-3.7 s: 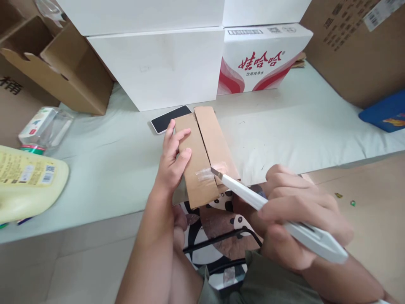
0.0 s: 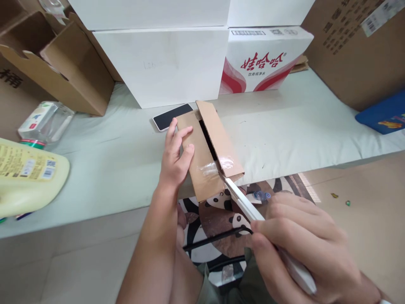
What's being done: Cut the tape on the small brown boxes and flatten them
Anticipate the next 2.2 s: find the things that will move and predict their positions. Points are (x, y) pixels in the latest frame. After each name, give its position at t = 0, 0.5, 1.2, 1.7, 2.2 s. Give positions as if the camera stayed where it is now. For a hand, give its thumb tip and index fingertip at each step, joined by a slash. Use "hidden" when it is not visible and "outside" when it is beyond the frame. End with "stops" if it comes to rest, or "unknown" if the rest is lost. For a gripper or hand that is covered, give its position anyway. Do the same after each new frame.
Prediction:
white utility knife: (263, 226) (246, 168) (238, 140) (243, 139) (243, 139)
small brown cardboard box: (208, 151) (206, 149) (198, 144) (203, 142) (204, 146)
left hand: (193, 145)/(192, 130) (191, 143)/(189, 130) (173, 137)/(175, 128) (159, 130)/(178, 127) (177, 142)/(173, 142)

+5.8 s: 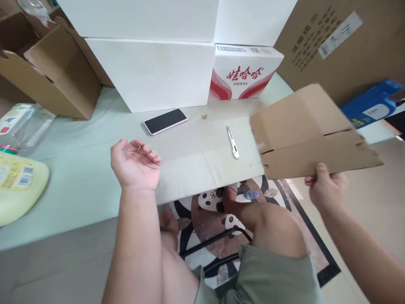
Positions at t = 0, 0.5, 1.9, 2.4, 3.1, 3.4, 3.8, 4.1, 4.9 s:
small brown cardboard box: (232, 112) (275, 84) stops
small brown cardboard box: (51, 74) (51, 74) hidden (81, 186) (181, 139) (188, 142) (187, 150) (191, 150) (203, 129)
left hand: (126, 137)/(137, 146) (123, 136)/(134, 143) (9, 170)/(35, 175) (30, 166)/(36, 156) (141, 138)/(141, 149) (156, 136)/(142, 126) (156, 141)/(163, 137) (156, 142)/(162, 136) (157, 140)/(166, 151)

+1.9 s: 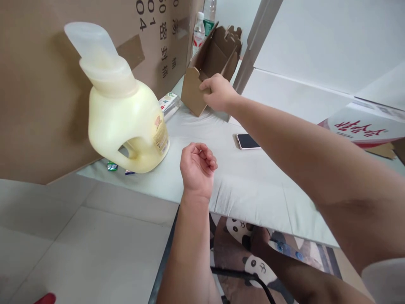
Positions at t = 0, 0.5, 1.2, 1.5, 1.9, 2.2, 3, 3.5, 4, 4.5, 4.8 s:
small brown cardboard box: hidden (293, 192) (400, 196) (394, 200) (380, 203) (369, 202) (382, 185) (363, 202) (364, 194) (359, 195) (377, 199)
left hand: (195, 141)/(203, 150) (229, 150)/(225, 142) (295, 160)/(276, 165) (304, 162)/(286, 147) (281, 161)/(286, 160) (281, 162)/(287, 159) (269, 157)/(268, 169) (292, 167)/(286, 179) (289, 173)/(289, 177) (283, 176)/(279, 187) (326, 188)/(318, 170)

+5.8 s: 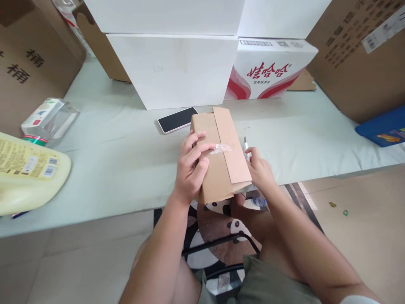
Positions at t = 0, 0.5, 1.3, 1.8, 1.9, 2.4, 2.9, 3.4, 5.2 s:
white utility knife: (247, 151) (278, 152) (256, 185) (256, 185) (257, 187) (263, 196) (304, 212) (247, 154) hidden
small brown cardboard box: (220, 155) (220, 155) (218, 154) (216, 153) (217, 154) (217, 154) (217, 151) (200, 142) (204, 160)
left hand: (205, 157)/(215, 150) (206, 157)/(216, 146) (207, 157)/(215, 146) (207, 158)/(215, 148) (208, 158)/(215, 148) (206, 158)/(215, 149) (203, 156)/(211, 146) (179, 146)/(184, 140) (172, 151)/(164, 156)
right hand: (244, 161)/(242, 155) (264, 157)/(274, 147) (250, 180)/(241, 174) (241, 175)/(233, 171) (242, 176)/(233, 173) (245, 179)/(236, 177) (283, 193)/(269, 185) (247, 164)/(245, 147) (270, 144)/(263, 156)

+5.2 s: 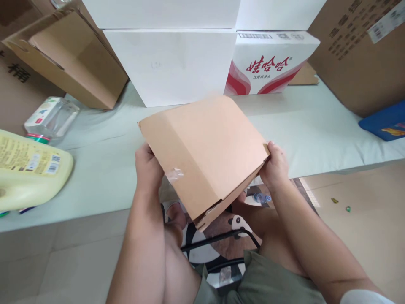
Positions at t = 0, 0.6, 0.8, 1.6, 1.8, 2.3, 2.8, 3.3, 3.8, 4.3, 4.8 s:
small brown cardboard box: (204, 156) (197, 158) (197, 153) (286, 89) (307, 73) stops
small brown cardboard box: (71, 61) (71, 61) (71, 61) (71, 61) (71, 61) (71, 61) (71, 61) (83, 74) (106, 112) (196, 161) (217, 152)
left hand: (170, 147)/(163, 152) (147, 130)/(159, 134) (155, 135)/(152, 136) (168, 136)/(179, 138) (167, 136)/(177, 138) (136, 141)/(152, 145) (81, 153)/(95, 155) (59, 155)/(82, 157) (21, 170)/(36, 175) (123, 147)/(137, 143) (179, 140)/(178, 126)
right hand: (269, 139)/(262, 151) (243, 150)/(247, 157) (261, 141)/(250, 152) unknown

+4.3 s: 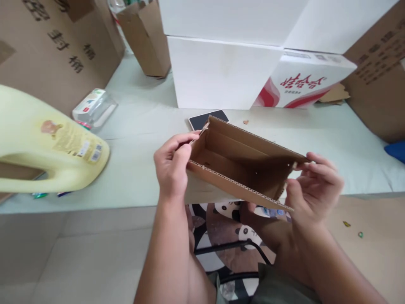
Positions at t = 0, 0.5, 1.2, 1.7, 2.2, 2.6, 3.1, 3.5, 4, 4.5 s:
white utility knife: (275, 159) (275, 159) (275, 159) (275, 159) (275, 159) (275, 159) (275, 159) (275, 159) (281, 161) (352, 224)
small brown cardboard box: (244, 165) (255, 158) (258, 162) (257, 136) (250, 149) (263, 161) (256, 161) (251, 162) (251, 161) (255, 159)
left hand: (189, 143)/(202, 141) (234, 142)/(238, 129) (229, 143)/(243, 141) (223, 135)/(220, 131) (228, 141)/(226, 151) (247, 157)/(240, 158) (255, 158)/(264, 150) (248, 157)/(262, 151) (249, 157)/(262, 150) (255, 158)/(265, 148)
right hand: (284, 178)/(304, 166) (300, 172)/(314, 156) (314, 176)/(304, 168) (309, 180)/(303, 149) (305, 185)/(295, 160) (305, 188)/(299, 169) (286, 190)/(274, 172) (304, 179)/(288, 165) (281, 173)/(273, 169) (348, 228)/(349, 228)

